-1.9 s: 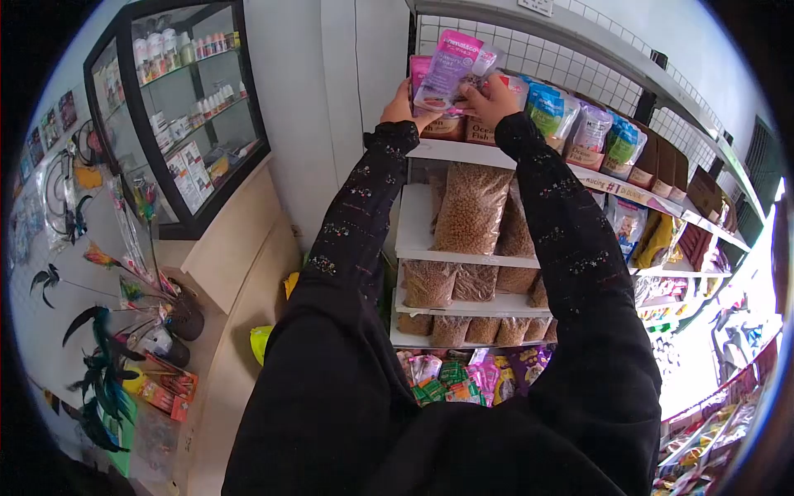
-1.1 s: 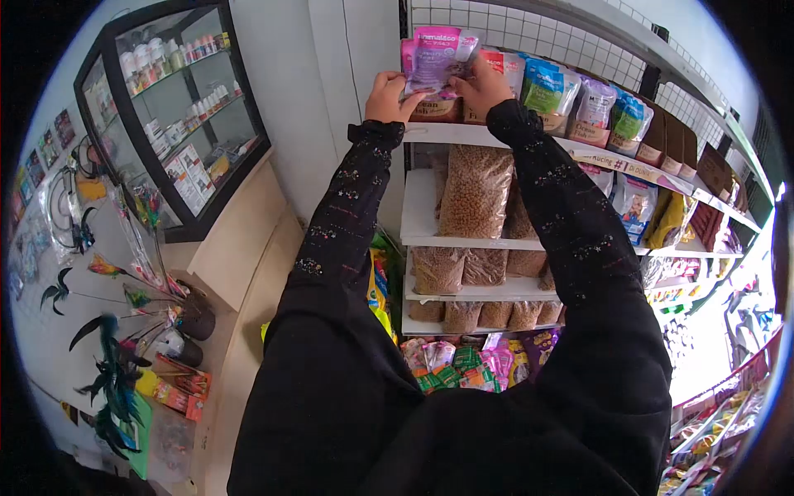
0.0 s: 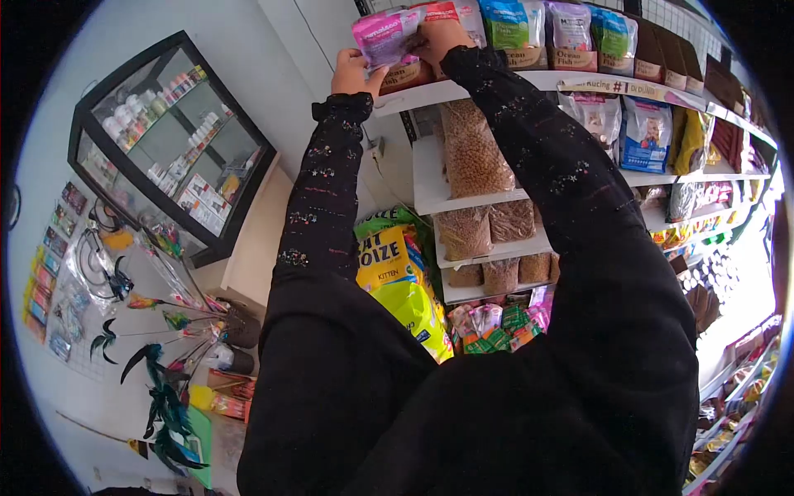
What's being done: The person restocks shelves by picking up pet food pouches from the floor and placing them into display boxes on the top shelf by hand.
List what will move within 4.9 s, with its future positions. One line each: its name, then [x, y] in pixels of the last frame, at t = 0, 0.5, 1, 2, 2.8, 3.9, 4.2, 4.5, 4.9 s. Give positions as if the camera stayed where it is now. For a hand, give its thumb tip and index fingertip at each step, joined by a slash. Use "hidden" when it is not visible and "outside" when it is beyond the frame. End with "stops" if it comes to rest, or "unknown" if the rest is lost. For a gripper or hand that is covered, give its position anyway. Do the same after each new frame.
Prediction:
pink and purple pet food pouch: [388, 41] [388, 39] [388, 40] [394, 55] [384, 57] [379, 38] [378, 38] [384, 39] [385, 42]

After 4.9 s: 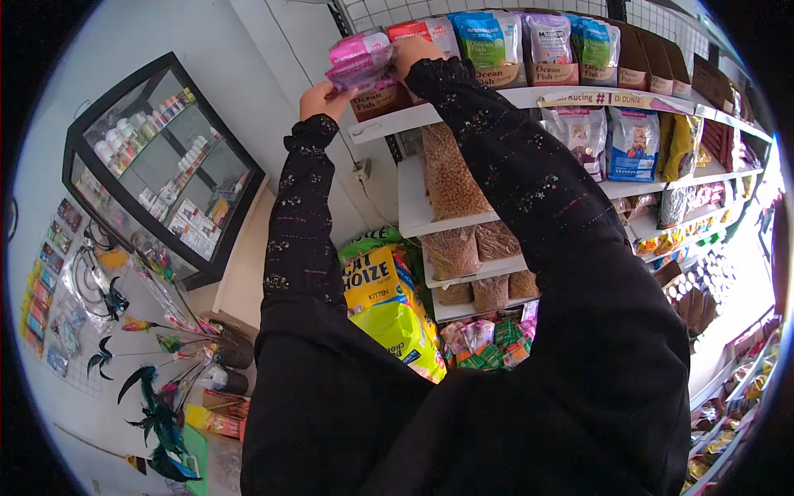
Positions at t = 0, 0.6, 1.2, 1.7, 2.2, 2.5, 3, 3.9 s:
pink and purple pet food pouch: [361, 67] [367, 80] [357, 77] [359, 79] [367, 83] [366, 83] [362, 83] [353, 55]
left hand: [355, 92]/[343, 88] [356, 91]/[345, 85] [357, 86]/[349, 72] [357, 88]/[348, 76] [361, 92]/[346, 89] [365, 92]/[345, 94] [370, 90]/[348, 92] [359, 90]/[344, 97]
right hand: [393, 64]/[391, 55] [395, 69]/[393, 59] [393, 69]/[393, 58] [391, 70]/[391, 59] [393, 68]/[390, 61] [398, 69]/[392, 57] [391, 68]/[393, 55] [369, 58]/[385, 46]

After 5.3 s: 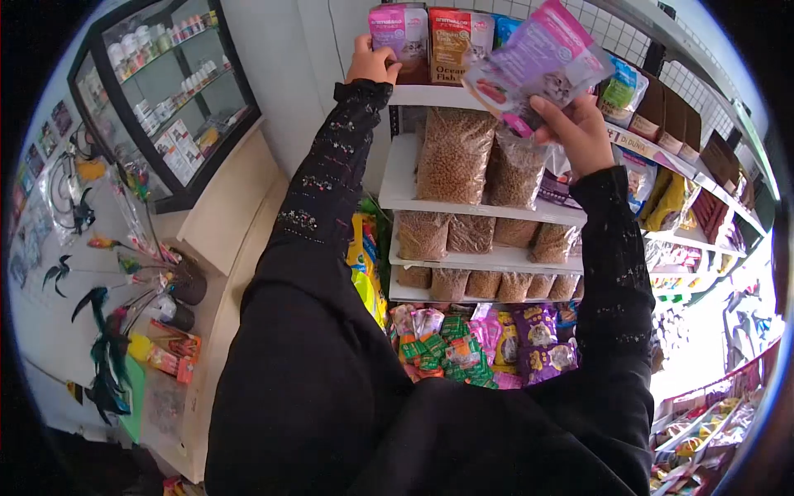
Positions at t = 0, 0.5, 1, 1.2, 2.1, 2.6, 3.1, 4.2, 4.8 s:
pink and purple pet food pouch: [541, 69] [561, 97] [539, 64] [470, 2] outside outside outside [397, 6] [397, 6]
left hand: [398, 62]/[391, 57] [396, 67]/[389, 61] [397, 71]/[392, 65] [388, 71]/[385, 60] outside outside [373, 8]/[370, 7] [366, 37]/[369, 27] [371, 39]/[375, 28]
right hand: [536, 105]/[535, 99] [565, 131]/[557, 118] [559, 76]/[551, 75] [499, 6]/[492, 16] outside outside outside [431, 13]/[447, 12] [429, 15]/[439, 17]

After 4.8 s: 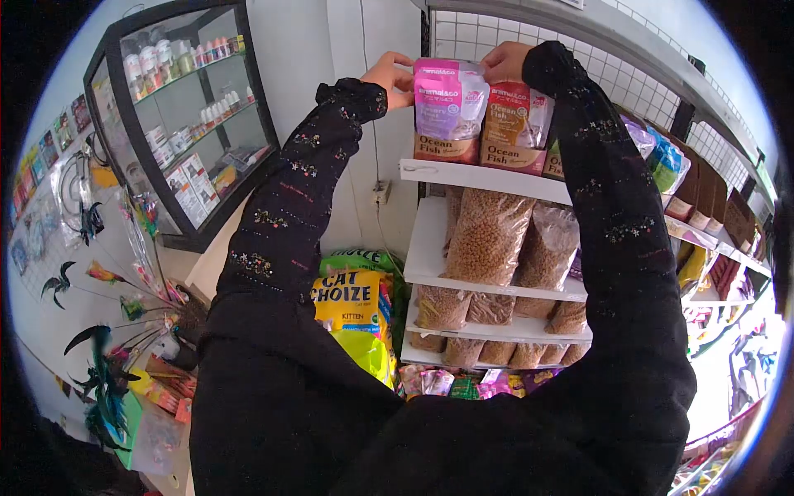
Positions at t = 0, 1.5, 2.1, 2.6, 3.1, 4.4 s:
left hand: [417, 102]/[422, 88] [444, 111]/[430, 63] [472, 363]/[463, 340] [450, 433]/[453, 418] [436, 457]/[437, 447] [499, 439]/[496, 433]
right hand: [485, 81]/[495, 84] [494, 125]/[503, 81] [524, 393]/[518, 394] [488, 464]/[486, 462] outside/[477, 490] [627, 401]/[625, 393]

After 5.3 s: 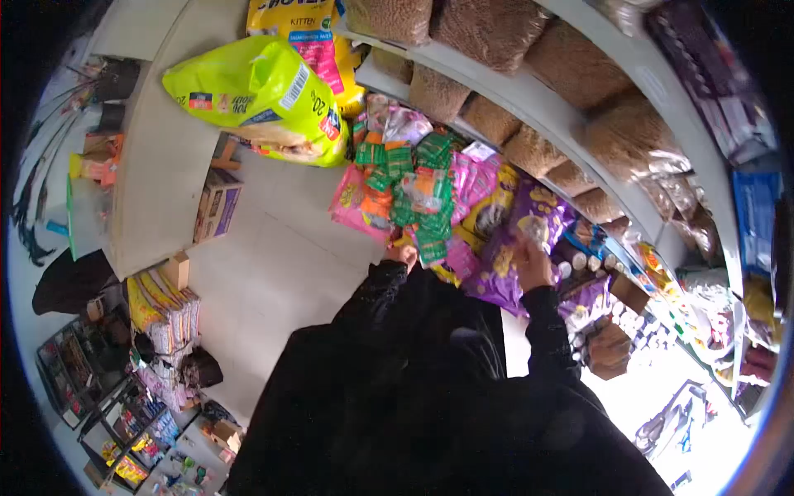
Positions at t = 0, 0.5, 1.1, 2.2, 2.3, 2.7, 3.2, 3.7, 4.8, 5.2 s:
orange and white pet food pouch: [424, 190] [423, 188] [435, 198] [484, 214] stops
green and orange pet food pouch: hidden [431, 235] [431, 235] [431, 235] [431, 235] [431, 235] [434, 235] [461, 216] hidden hidden
left hand: [413, 251]/[409, 249] [410, 225]/[407, 225] [416, 230]/[415, 228] [416, 223]/[415, 211] [416, 223]/[414, 212] [414, 220]/[413, 209] [426, 226]/[426, 214] [456, 225]/[458, 227] [700, 482]/[718, 443] unknown
right hand: [518, 246]/[518, 232] [436, 204]/[438, 196] [450, 213]/[448, 209] [482, 230]/[485, 224] [477, 228]/[485, 220] [442, 216]/[451, 209] [440, 229]/[445, 222] [459, 247]/[465, 232] unknown

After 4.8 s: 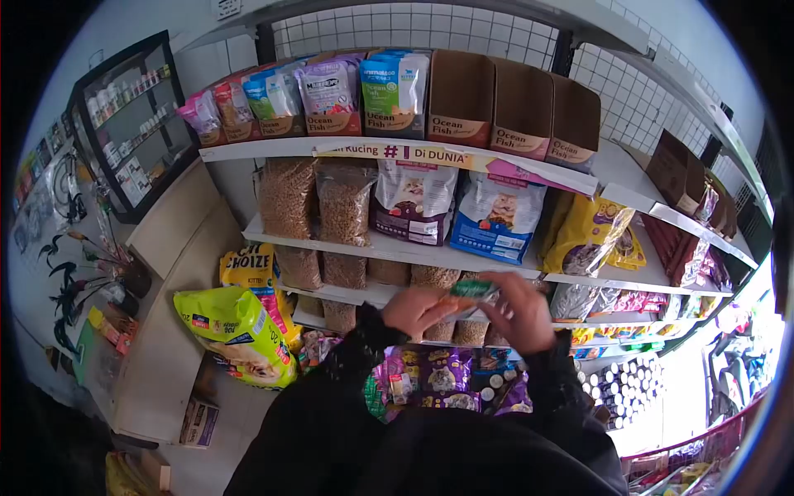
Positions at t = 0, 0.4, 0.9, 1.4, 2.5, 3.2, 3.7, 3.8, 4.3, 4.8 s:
green and orange pet food pouch: [466, 295] [542, 125] [464, 55] [458, 75] [459, 74] [448, 73] [449, 86] [449, 86] hidden hidden
left hand: [453, 310]/[454, 300] [468, 146]/[463, 124] [462, 144]/[459, 118] [454, 154]/[449, 116] [452, 152]/[447, 116] [453, 154]/[450, 118] [450, 161]/[448, 127] [446, 179]/[445, 146] [352, 376]/[350, 371] [360, 430]/[359, 429]
right hand: [489, 308]/[490, 280] [579, 127]/[578, 101] [483, 28]/[484, 10] [470, 49]/[467, 38] [446, 62]/[458, 54] [452, 76]/[452, 64] [504, 204]/[501, 184] [501, 240]/[499, 225] [415, 370]/[410, 372] [394, 416]/[394, 420]

